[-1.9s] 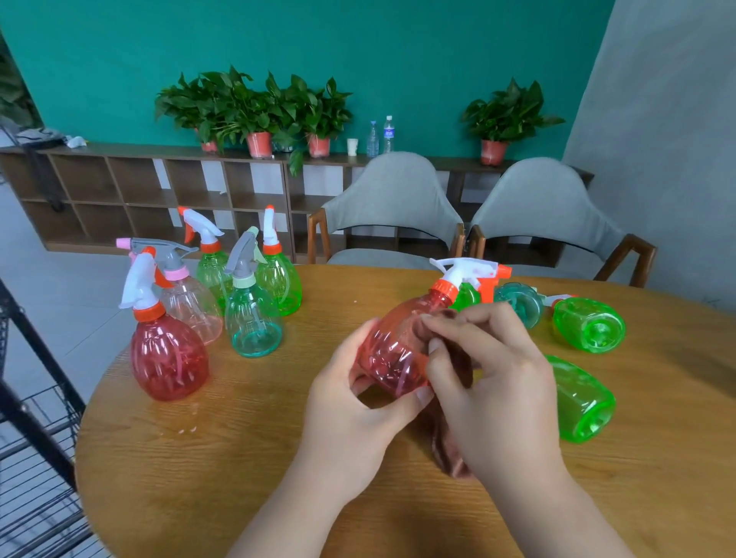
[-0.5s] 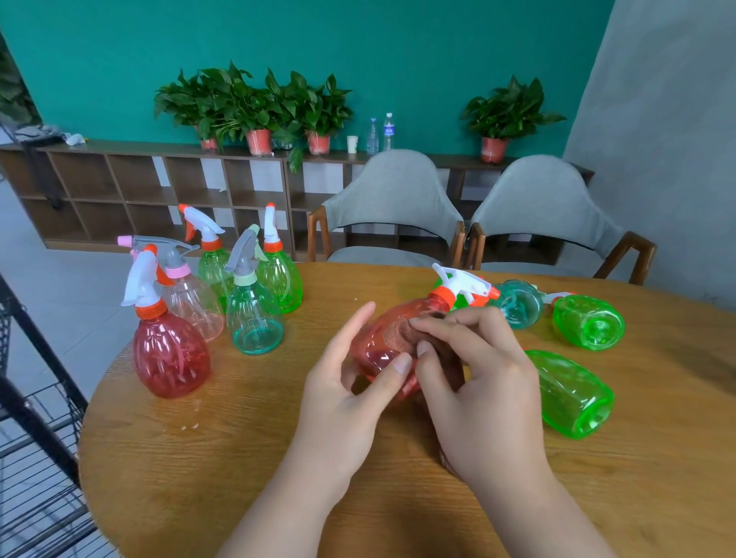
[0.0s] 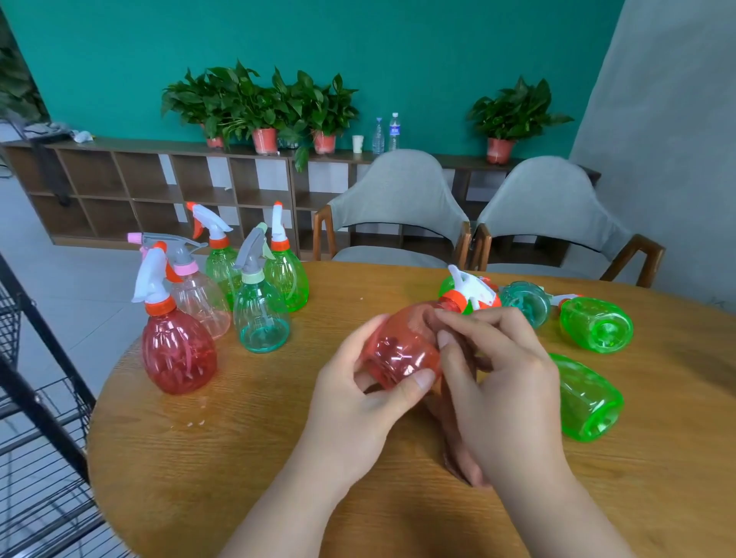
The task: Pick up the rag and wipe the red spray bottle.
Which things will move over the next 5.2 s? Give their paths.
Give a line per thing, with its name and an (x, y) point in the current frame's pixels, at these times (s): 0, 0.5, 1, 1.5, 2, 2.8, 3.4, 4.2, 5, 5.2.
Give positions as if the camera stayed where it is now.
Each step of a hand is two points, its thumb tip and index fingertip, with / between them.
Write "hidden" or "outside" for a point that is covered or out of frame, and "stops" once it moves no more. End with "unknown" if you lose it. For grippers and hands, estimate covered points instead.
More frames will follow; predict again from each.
red spray bottle: (409, 341) (405, 335) (417, 352) (412, 337) (403, 340) (393, 349) (390, 330) (399, 351) (375, 324) (372, 323)
brown rag: (452, 426) (449, 426) (463, 418) (454, 424) (445, 414) (438, 374) (441, 379) (454, 438) (424, 404) (416, 428)
left hand: (428, 384)/(395, 321) (429, 386)/(381, 309) (432, 399)/(414, 309) (442, 385)/(391, 292) (442, 381)/(390, 293) (423, 374)/(393, 304) (419, 367)/(376, 292) (432, 387)/(392, 300) (419, 351)/(354, 279) (398, 355)/(346, 278)
right hand: (446, 340)/(439, 316) (438, 342)/(432, 316) (464, 328)/(454, 303) (459, 323)/(445, 305) (441, 330)/(438, 304) (412, 353)/(406, 328) (423, 358)/(411, 341) (433, 349)/(431, 328) (436, 355)/(426, 335) (415, 357)/(411, 331)

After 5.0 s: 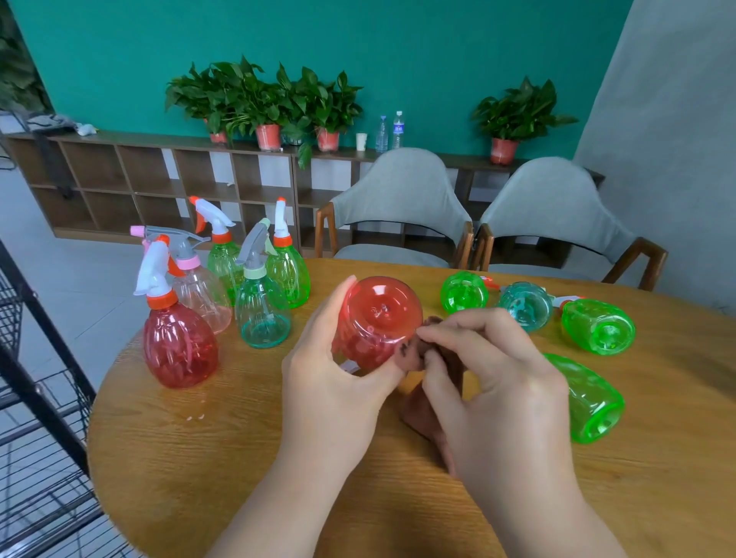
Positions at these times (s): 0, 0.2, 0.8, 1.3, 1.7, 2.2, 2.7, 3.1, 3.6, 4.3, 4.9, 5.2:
red spray bottle: (377, 321) (374, 321) (413, 358) (412, 336) (413, 317) (448, 366) (443, 383) (430, 395) (423, 398) (425, 397) (430, 404) (442, 405)
brown rag: (425, 403) (417, 426) (455, 445) (435, 457) (459, 384) (496, 332) (501, 393) (441, 338) (460, 398) (448, 344) (459, 347) (491, 441)
left hand: (421, 349)/(357, 276) (400, 352)/(349, 275) (440, 386)/(407, 303) (451, 375)/(370, 295) (422, 348)/(368, 313) (465, 412)/(429, 335) (468, 435)/(446, 360) (460, 444)/(447, 367) (452, 426)/(422, 364) (456, 429)/(436, 373) (456, 434)/(437, 374) (461, 442)/(447, 374)
right hand: (438, 353)/(429, 334) (417, 355)/(414, 329) (455, 320)/(453, 303) (461, 329)/(452, 317) (467, 331)/(467, 311) (469, 323)/(474, 299) (462, 332)/(468, 315) (443, 344)/(444, 325) (432, 353)/(434, 336) (435, 337)/(440, 316) (449, 331)/(449, 315) (502, 317)/(500, 301)

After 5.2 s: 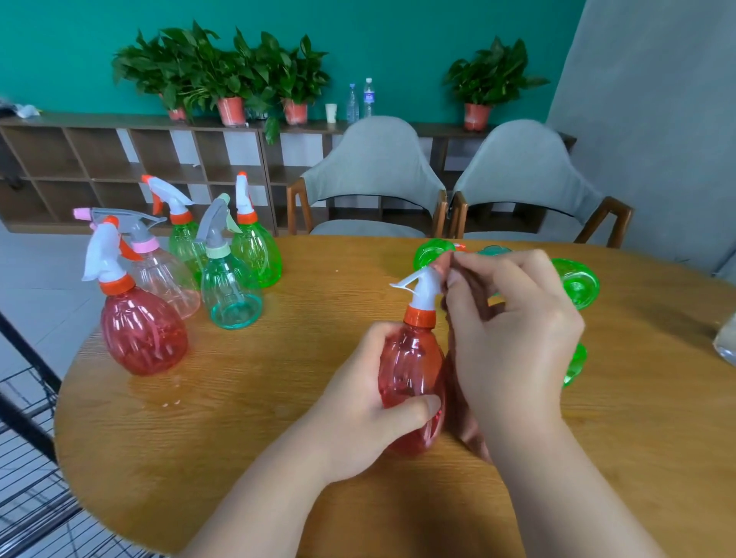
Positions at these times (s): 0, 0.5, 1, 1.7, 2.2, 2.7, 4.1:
red spray bottle: (412, 368) (391, 355) (393, 355) (400, 360) (396, 365) (409, 366) (392, 359)
brown rag: (458, 397) (438, 401) (458, 398) (447, 422) (397, 289) (456, 400) (455, 396)
left hand: (431, 401)/(416, 337) (416, 386)/(388, 315) (415, 391)/(394, 318) (421, 399)/(405, 327) (422, 397)/(407, 333) (426, 396)/(415, 336) (405, 378)/(402, 331)
right hand: (465, 277)/(462, 261) (448, 279)/(444, 260) (452, 287)/(450, 263) (434, 287)/(429, 264) (418, 293)/(413, 270) (456, 278)/(456, 268) (442, 285)/(438, 286)

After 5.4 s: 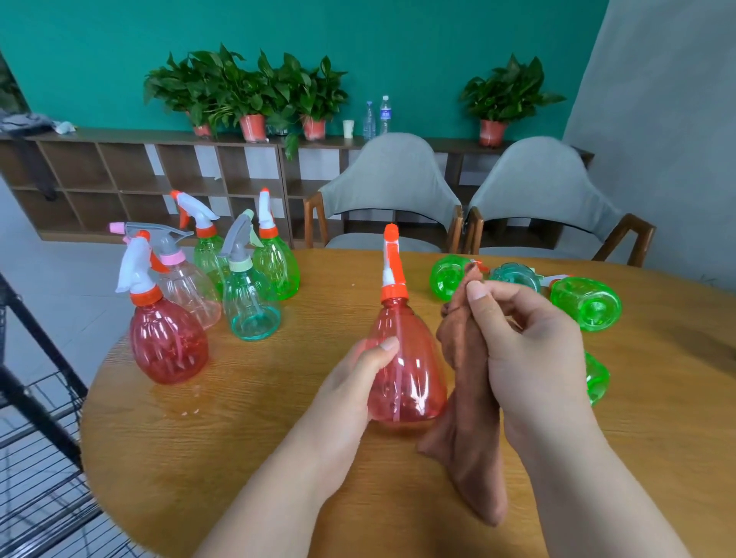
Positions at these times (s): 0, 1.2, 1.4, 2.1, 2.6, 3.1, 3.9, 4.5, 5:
red spray bottle: (403, 357) (438, 397) (429, 407) (433, 384) (426, 391) (424, 383) (406, 362) (400, 359) (411, 363)
brown rag: (469, 403) (482, 442) (453, 329) (491, 426) (486, 428) (484, 416) (466, 442) (465, 431) (460, 409)
left hand: (395, 343)/(409, 342) (431, 387)/(446, 364) (429, 389)/(447, 377) (452, 391)/(443, 356) (448, 407)/(443, 357) (436, 384)/(443, 359) (419, 361)/(417, 324) (412, 373)/(399, 320) (411, 375)/(408, 327)
right hand: (475, 286)/(469, 294) (468, 293)/(469, 283) (426, 314)/(426, 300) (475, 292)/(474, 286) (467, 288)/(456, 275) (455, 296)/(456, 279) (427, 307)/(420, 297) (429, 310)/(414, 306) (467, 286)/(461, 268)

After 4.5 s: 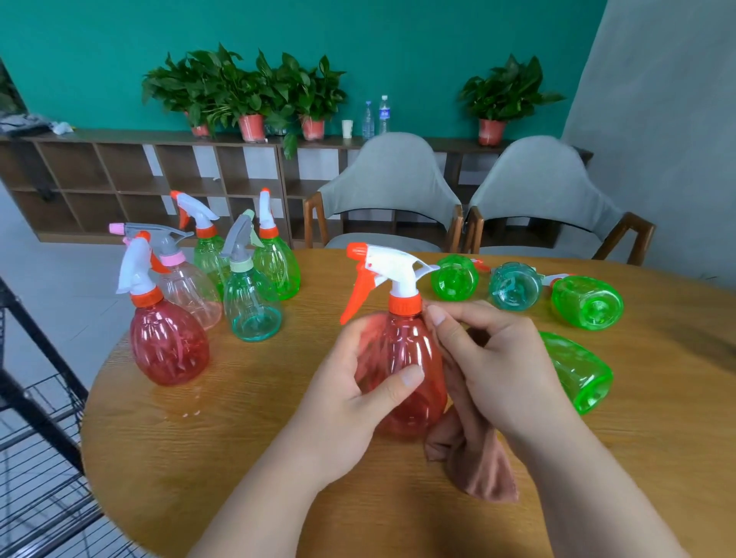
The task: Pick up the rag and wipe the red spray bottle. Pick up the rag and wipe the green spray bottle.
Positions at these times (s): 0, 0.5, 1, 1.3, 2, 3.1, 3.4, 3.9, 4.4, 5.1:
red spray bottle: (403, 359) (414, 363) (406, 366) (371, 340) (264, 339) (242, 336) stops
brown rag: (469, 431) (465, 409) (476, 423) (441, 431) (341, 417) (392, 417) (432, 414) (656, 432) (644, 436) (592, 407)
green spray bottle: (575, 372) (575, 372) (575, 372) (575, 372) (575, 372) (575, 372) (575, 372) (575, 372) (575, 372) (695, 352)
left hand: (415, 373)/(402, 321) (414, 376)/(411, 327) (405, 375)/(407, 328) (359, 336)/(363, 305) (280, 343)/(239, 303) (378, 337)/(383, 340) (411, 328)/(418, 333) (515, 346)/(519, 353) (559, 364)/(516, 356) (524, 334)/(506, 310)
right hand: (432, 310)/(417, 306) (471, 286)/(465, 267) (454, 298)/(453, 281) (407, 322)/(404, 310) (324, 330)/(318, 321) (397, 317)/(397, 296) (429, 339)/(435, 310) (653, 327)/(637, 323) (672, 355)/(657, 337) (619, 347)/(605, 326)

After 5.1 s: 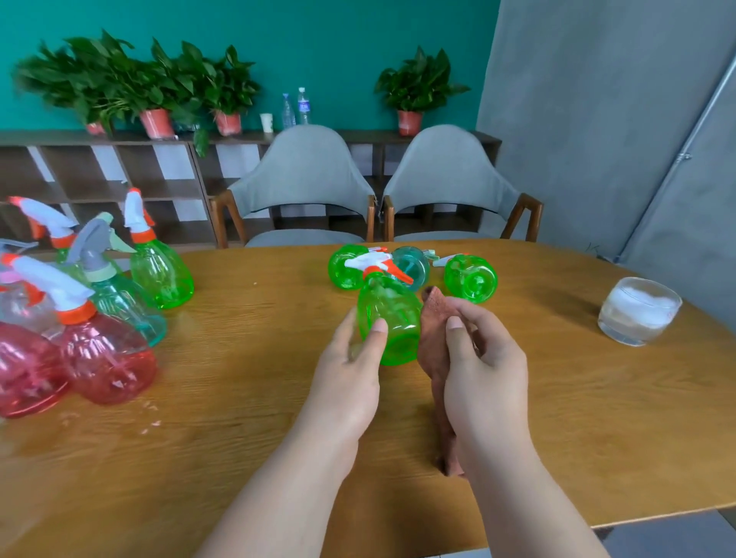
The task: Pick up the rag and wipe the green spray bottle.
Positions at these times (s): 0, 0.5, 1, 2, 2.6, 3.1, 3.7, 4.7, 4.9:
brown rag: (438, 374) (385, 369) (313, 364) (275, 372) (275, 341) (321, 362) (291, 396) (277, 401) (309, 390)
green spray bottle: (389, 314) (308, 298) (287, 309) (245, 290) (242, 307) (260, 305) (269, 306) (256, 308) (278, 319)
left hand: (378, 314)/(370, 293) (268, 318)/(287, 292) (235, 324)/(280, 310) (191, 314)/(258, 299) (194, 322)/(256, 309) (219, 322)/(240, 298) (245, 332)/(247, 302) (239, 336)/(229, 296) (271, 363)/(244, 303)
right hand: (459, 316)/(445, 298) (408, 290)/(400, 266) (302, 285)/(289, 262) (280, 322)/(278, 280) (267, 330)/(258, 296) (325, 288)/(323, 265) (277, 320)/(267, 296) (262, 330)/(247, 305) (308, 299)/(297, 272)

